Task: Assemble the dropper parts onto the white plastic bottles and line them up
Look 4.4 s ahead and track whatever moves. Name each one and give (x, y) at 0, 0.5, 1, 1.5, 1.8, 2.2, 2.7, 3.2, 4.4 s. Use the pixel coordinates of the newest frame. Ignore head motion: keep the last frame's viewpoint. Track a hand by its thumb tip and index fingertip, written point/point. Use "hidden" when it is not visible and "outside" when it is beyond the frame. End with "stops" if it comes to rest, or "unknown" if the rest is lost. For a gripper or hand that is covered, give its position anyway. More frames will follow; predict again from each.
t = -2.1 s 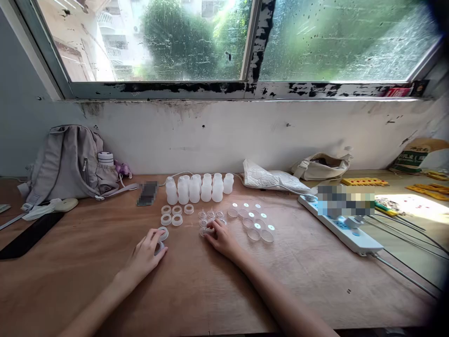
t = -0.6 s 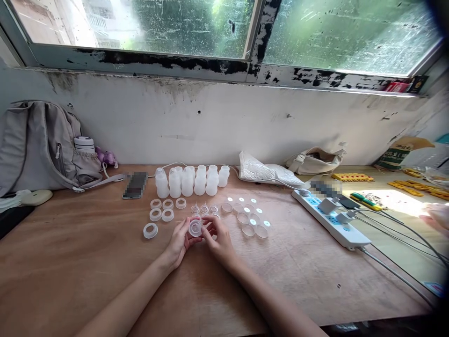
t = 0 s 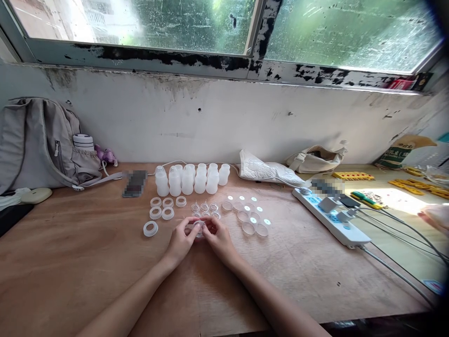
left hand: (200, 224)/(201, 221) (200, 228)/(197, 229) (200, 226)/(197, 218) (197, 227)/(198, 219) (197, 227)/(197, 219) (198, 228)/(197, 220) (198, 225)/(198, 221) (198, 226)/(198, 225) (190, 220)/(193, 213)

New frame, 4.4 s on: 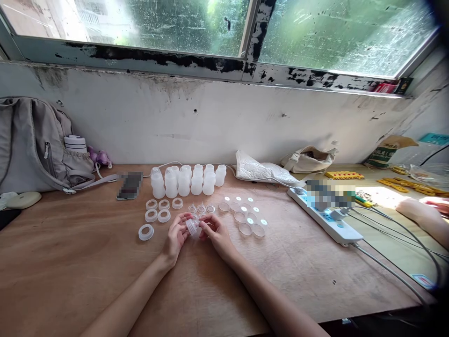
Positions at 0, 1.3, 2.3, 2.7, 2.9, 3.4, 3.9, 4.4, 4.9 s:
white plastic collar ring: (192, 227) (214, 213) (212, 214) (209, 215) (205, 212) (199, 220) stops
clear silicone dropper tip: (197, 224) (219, 215) (217, 214) (214, 214) (210, 213) (205, 218) stops
white plastic bottle: (197, 183) (200, 183) (181, 218) (179, 215) (181, 219) (183, 228) stops
left hand: (187, 222)/(190, 215) (201, 184)/(199, 176) (177, 213)/(177, 213) (185, 221)/(177, 202) (185, 224)/(181, 204) (182, 234)/(186, 216) (181, 239)/(185, 221) (182, 240)/(187, 222) (183, 234)/(186, 223)
right hand: (202, 222)/(201, 221) (223, 207)/(222, 210) (221, 208)/(220, 210) (218, 210)/(218, 212) (216, 212)/(215, 211) (210, 216)/(209, 213) (208, 219)/(209, 222) (210, 217)/(212, 225) (210, 218)/(209, 217)

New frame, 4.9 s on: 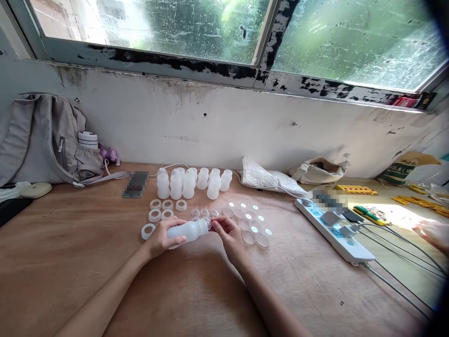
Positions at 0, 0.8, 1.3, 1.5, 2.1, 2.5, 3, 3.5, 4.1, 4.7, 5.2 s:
white plastic collar ring: (203, 227) (202, 228) (204, 231) (201, 232) (199, 233) (199, 234) (202, 238) (207, 232) (208, 225) (203, 226) (198, 221)
clear silicone dropper tip: (209, 226) (208, 226) (209, 230) (208, 229) (207, 231) (206, 233) (208, 238) (212, 230) (213, 221) (207, 219) (204, 216)
white plastic bottle: (184, 232) (185, 233) (186, 234) (184, 236) (180, 238) (180, 237) (185, 241) (191, 235) (195, 235) (191, 247) (187, 233)
left hand: (186, 237)/(189, 226) (187, 238)/(190, 225) (188, 242)/(191, 227) (187, 240)/(191, 229) (183, 226)/(191, 231) (184, 227)/(189, 233) (186, 233)/(191, 234) (194, 248)/(196, 221) (202, 241)/(202, 231) (195, 252)/(203, 247) (191, 237)/(190, 218)
right hand: (214, 222)/(213, 222) (214, 221)/(213, 224) (209, 224)/(206, 223) (206, 232)/(203, 223) (207, 243)/(203, 225) (204, 243)/(201, 226) (204, 234)/(202, 235) (209, 224)/(205, 227) (213, 227)/(209, 214) (194, 221)/(192, 214) (190, 214)/(193, 211)

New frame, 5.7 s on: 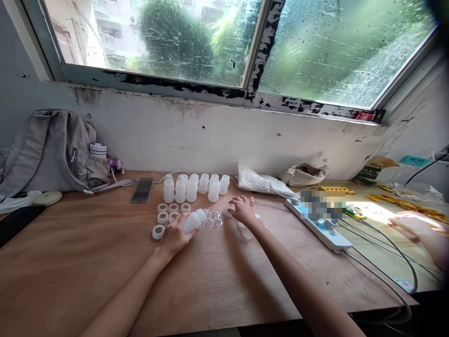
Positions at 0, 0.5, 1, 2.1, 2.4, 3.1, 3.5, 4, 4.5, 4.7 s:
white plastic collar ring: (201, 216) (202, 217) (207, 225) (215, 243) (213, 238) (214, 192) (205, 182) stops
clear silicone dropper tip: (206, 213) (208, 214) (213, 222) hidden hidden hidden hidden hidden hidden hidden
white plastic bottle: (190, 223) (191, 225) (194, 233) (199, 249) (199, 244) (203, 202) (204, 192) stops
clear plastic cap: (230, 208) (215, 214) (215, 222) (220, 242) (219, 237) (218, 187) (206, 178) stops
white plastic collar ring: (159, 231) (159, 231) (159, 231) (159, 231) (159, 231) (159, 231) hidden hidden hidden (178, 221)
left hand: (196, 229)/(192, 214) (196, 231)/(194, 215) (197, 236)/(197, 220) (201, 254)/(206, 235) (199, 248)/(205, 230) (189, 223)/(191, 212) (174, 217)/(173, 208) (169, 225)/(165, 217) (170, 223)/(169, 216) (182, 220)/(180, 212)
right hand: (230, 209)/(229, 205) (222, 210)/(218, 204) (218, 216)/(218, 220) (216, 228)/(213, 236) (214, 223)/(215, 231) (211, 189)/(213, 183) (204, 183)/(206, 177) (202, 183)/(206, 174) (218, 208)/(218, 207) (218, 216)/(218, 217)

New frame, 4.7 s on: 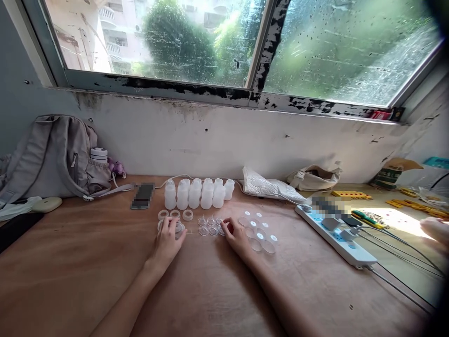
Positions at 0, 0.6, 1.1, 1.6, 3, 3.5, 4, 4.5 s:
white plastic collar ring: (179, 229) (203, 243) (197, 244) (199, 247) (204, 249) (204, 248) stops
clear silicone dropper tip: (222, 230) (216, 237) (204, 241) (206, 243) (204, 246) (204, 246) (204, 244) (203, 243)
left hand: (183, 229)/(181, 220) (207, 252)/(204, 235) (205, 248)/(204, 233) (205, 248)/(207, 237) (206, 244)/(203, 246) (201, 246)/(203, 247) (203, 245)/(204, 237) (201, 244)/(203, 240)
right hand: (223, 224)/(222, 225) (217, 237)/(213, 230) (212, 246)/(206, 238) (209, 242)/(205, 237) (207, 244)/(203, 244) (209, 244)/(202, 242) (208, 244)/(203, 243) (206, 243)/(203, 239)

